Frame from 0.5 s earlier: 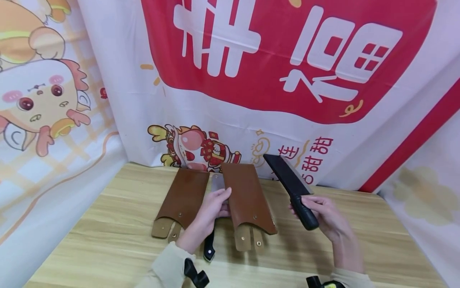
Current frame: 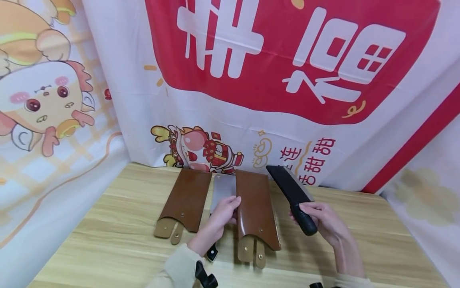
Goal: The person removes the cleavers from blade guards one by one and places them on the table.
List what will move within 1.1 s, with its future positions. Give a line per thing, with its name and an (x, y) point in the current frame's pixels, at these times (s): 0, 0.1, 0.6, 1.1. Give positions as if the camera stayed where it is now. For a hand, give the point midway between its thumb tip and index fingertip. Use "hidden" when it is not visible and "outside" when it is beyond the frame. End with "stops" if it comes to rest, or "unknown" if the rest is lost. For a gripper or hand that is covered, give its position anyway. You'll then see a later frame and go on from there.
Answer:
black cleaver: (293, 196) (293, 197) (300, 204) (296, 208)
right hand: (292, 207) (292, 208) (298, 215) (294, 217)

